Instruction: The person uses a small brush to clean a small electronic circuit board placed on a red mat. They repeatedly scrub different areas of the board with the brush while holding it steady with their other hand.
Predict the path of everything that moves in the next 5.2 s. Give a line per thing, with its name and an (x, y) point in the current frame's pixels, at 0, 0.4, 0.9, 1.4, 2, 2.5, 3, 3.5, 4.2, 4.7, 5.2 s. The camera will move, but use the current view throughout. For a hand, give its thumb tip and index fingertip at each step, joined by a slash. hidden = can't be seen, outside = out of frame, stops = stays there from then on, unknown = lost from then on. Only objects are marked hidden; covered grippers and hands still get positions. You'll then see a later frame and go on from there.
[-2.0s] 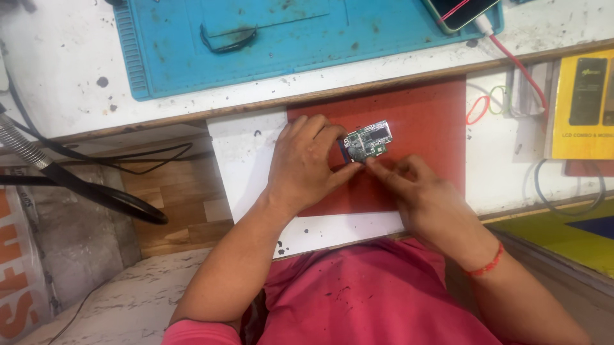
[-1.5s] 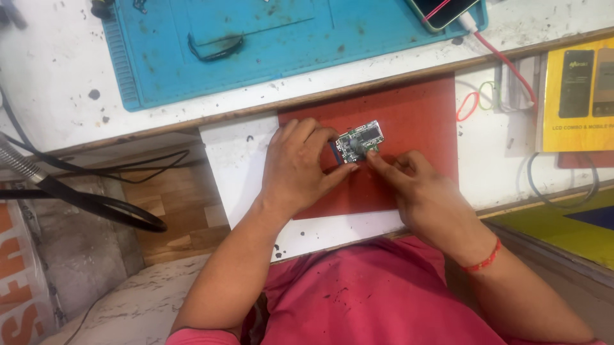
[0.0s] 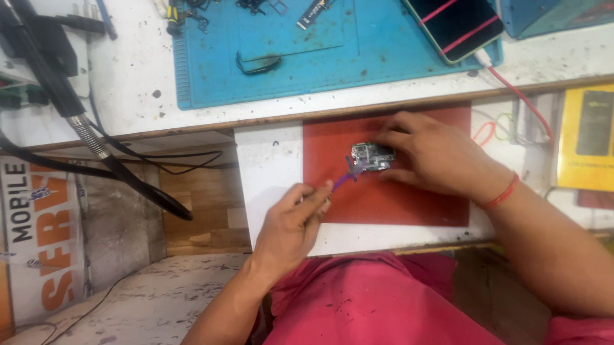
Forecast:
small green circuit board: (372, 156) (363, 161) (365, 150) (361, 148) (365, 146) (366, 151) (365, 154) (369, 151) stops
small purple-handled brush: (336, 184) (339, 170) (348, 158) (362, 174) (336, 166) (336, 166) (326, 161) (337, 159) (346, 167) (347, 171) (351, 173)
left hand: (329, 208)/(337, 183) (317, 192)/(331, 162) (332, 189)/(345, 159) (336, 202)/(353, 169) (327, 184)/(334, 170) (330, 185)/(334, 173) (319, 185)/(325, 170) (324, 189)/(339, 166) (329, 197)/(347, 172) (333, 202)/(348, 178) (332, 201)/(344, 178)
right hand: (379, 176)/(371, 138) (375, 174)/(379, 139) (369, 168)/(383, 138) (381, 164)/(385, 135) (385, 162)/(386, 135) (383, 165)/(376, 137) (387, 163)/(375, 138) (382, 168)/(373, 133) (387, 164)/(382, 130) (390, 166)/(381, 132) (392, 162)/(388, 135)

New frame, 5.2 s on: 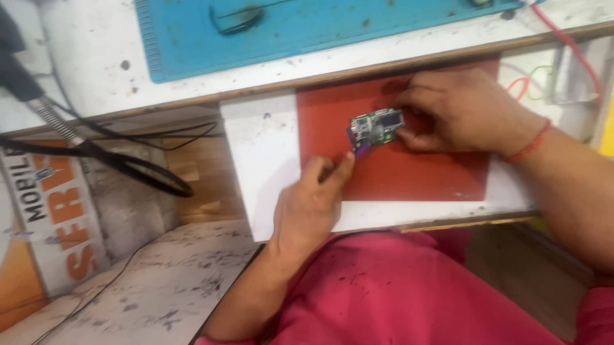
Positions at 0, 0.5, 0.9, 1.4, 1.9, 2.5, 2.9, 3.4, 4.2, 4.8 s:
small purple-handled brush: (356, 154) (361, 164) (334, 145) (335, 150) (340, 154) (361, 143) (367, 152) (359, 159) (333, 141) (355, 156)
left hand: (335, 185)/(348, 160) (332, 185)/(349, 160) (324, 178)/(337, 150) (324, 182)/(336, 155) (328, 183)/(342, 154) (340, 176)/(358, 141) (347, 186)/(362, 151) (332, 187)/(349, 156) (321, 176)/(335, 145) (326, 181)/(345, 150)
right hand: (403, 140)/(399, 108) (400, 141)/(400, 113) (400, 139)/(397, 114) (398, 141)/(396, 110) (401, 143)/(397, 112) (404, 138)/(399, 115) (401, 137)/(397, 109) (400, 149)/(395, 112) (390, 146)/(385, 114) (389, 142)/(382, 112)

